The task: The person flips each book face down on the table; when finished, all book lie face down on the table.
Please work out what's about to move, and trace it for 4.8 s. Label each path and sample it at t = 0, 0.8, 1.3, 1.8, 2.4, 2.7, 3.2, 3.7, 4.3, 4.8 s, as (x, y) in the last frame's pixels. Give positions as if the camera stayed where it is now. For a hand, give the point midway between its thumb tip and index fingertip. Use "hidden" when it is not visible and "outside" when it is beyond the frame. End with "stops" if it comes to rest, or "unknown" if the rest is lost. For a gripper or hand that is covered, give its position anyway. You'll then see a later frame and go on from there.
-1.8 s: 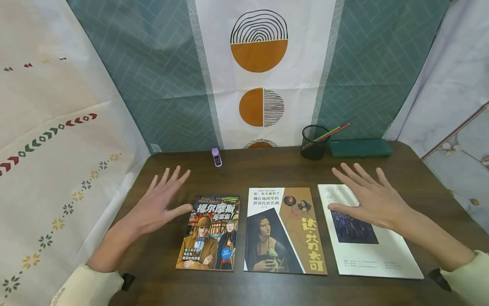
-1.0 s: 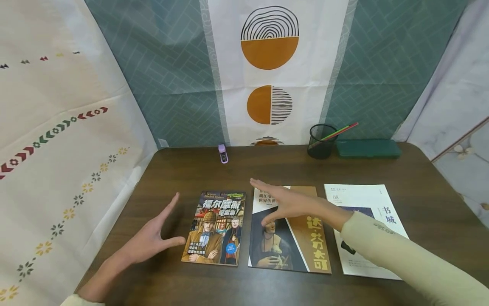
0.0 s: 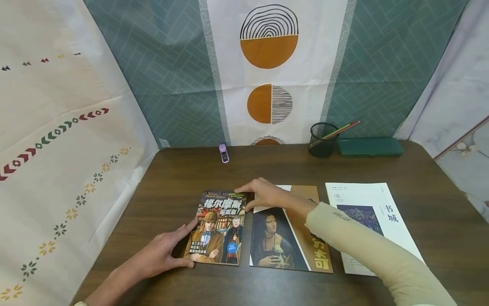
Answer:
small black Sherlock Holmes book: (217, 226) (217, 221) (213, 215) (211, 210) (206, 198) (207, 190) (207, 187) (207, 183) (208, 188) (213, 196)
left hand: (194, 241) (192, 237) (186, 227) (183, 225) (178, 213) (172, 207) (164, 198) (164, 191) (167, 203) (177, 217)
right hand: (237, 202) (237, 202) (235, 200) (234, 196) (234, 186) (236, 183) (239, 180) (241, 174) (240, 169) (236, 165)

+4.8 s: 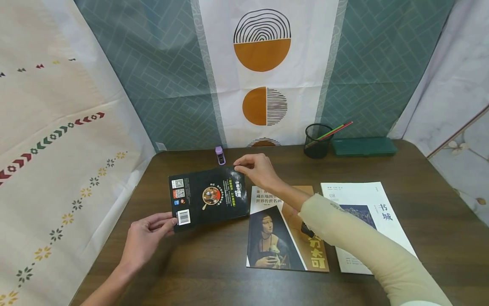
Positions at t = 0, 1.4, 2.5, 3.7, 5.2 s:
small black Sherlock Holmes book: (209, 198) (215, 208) (216, 209) (217, 210) (211, 210)
left hand: (173, 220) (183, 233) (179, 221) (185, 210) (180, 216)
right hand: (232, 167) (229, 174) (231, 180) (241, 204) (236, 196)

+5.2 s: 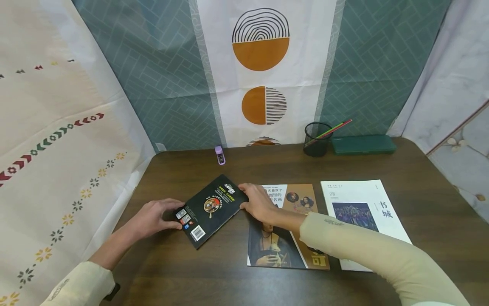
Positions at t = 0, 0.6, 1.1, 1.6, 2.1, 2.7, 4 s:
small black Sherlock Holmes book: (212, 209) (210, 212) (210, 214) (210, 217) (213, 221) (214, 224) (215, 224)
left hand: (180, 216) (178, 223) (178, 230) (179, 238) (183, 246) (184, 251) (194, 205)
right hand: (236, 195) (234, 193) (234, 192) (233, 192) (233, 193) (235, 194) (251, 179)

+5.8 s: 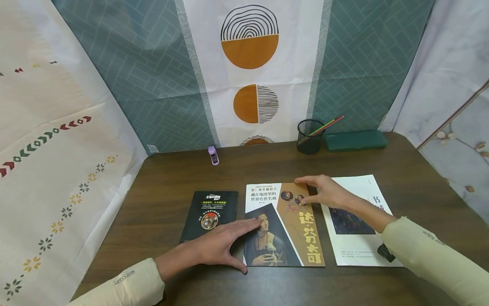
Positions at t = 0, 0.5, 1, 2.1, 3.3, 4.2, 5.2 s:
ochre and white Da Vinci book: (282, 223) (282, 223) (282, 223) (282, 207) (270, 172) (270, 175) (266, 201)
left hand: (253, 247) (254, 248) (252, 256) (242, 221) (218, 176) (214, 201) (235, 248)
right hand: (296, 192) (296, 193) (297, 195) (300, 192) (310, 181) (319, 156) (284, 152)

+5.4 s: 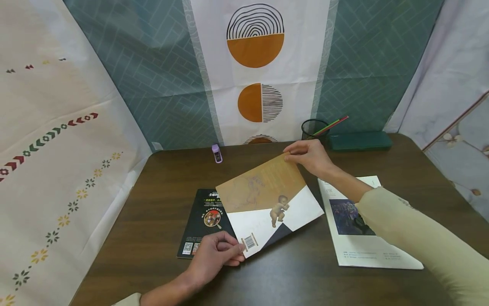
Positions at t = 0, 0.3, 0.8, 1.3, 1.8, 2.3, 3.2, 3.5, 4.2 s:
left hand: (240, 249) (243, 253) (247, 255) (248, 255) (249, 256) (241, 252) (224, 195) (229, 198) (233, 203)
right hand: (283, 155) (278, 158) (275, 162) (274, 164) (273, 166) (272, 171) (291, 197) (298, 202) (303, 205)

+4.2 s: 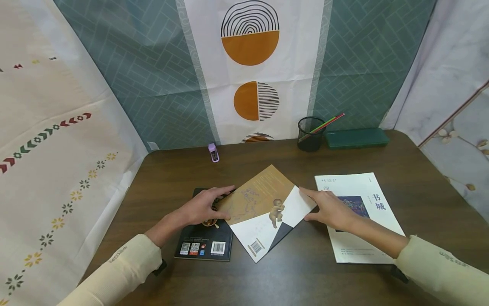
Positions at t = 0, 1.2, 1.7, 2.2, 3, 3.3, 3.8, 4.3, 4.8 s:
ochre and white Da Vinci book: (267, 210) (267, 213) (269, 216) (272, 216) (277, 217) stops
left hand: (230, 202) (230, 214) (232, 224) (235, 231) (240, 240) (241, 242) stops
right hand: (300, 204) (300, 199) (302, 195) (301, 190) stops

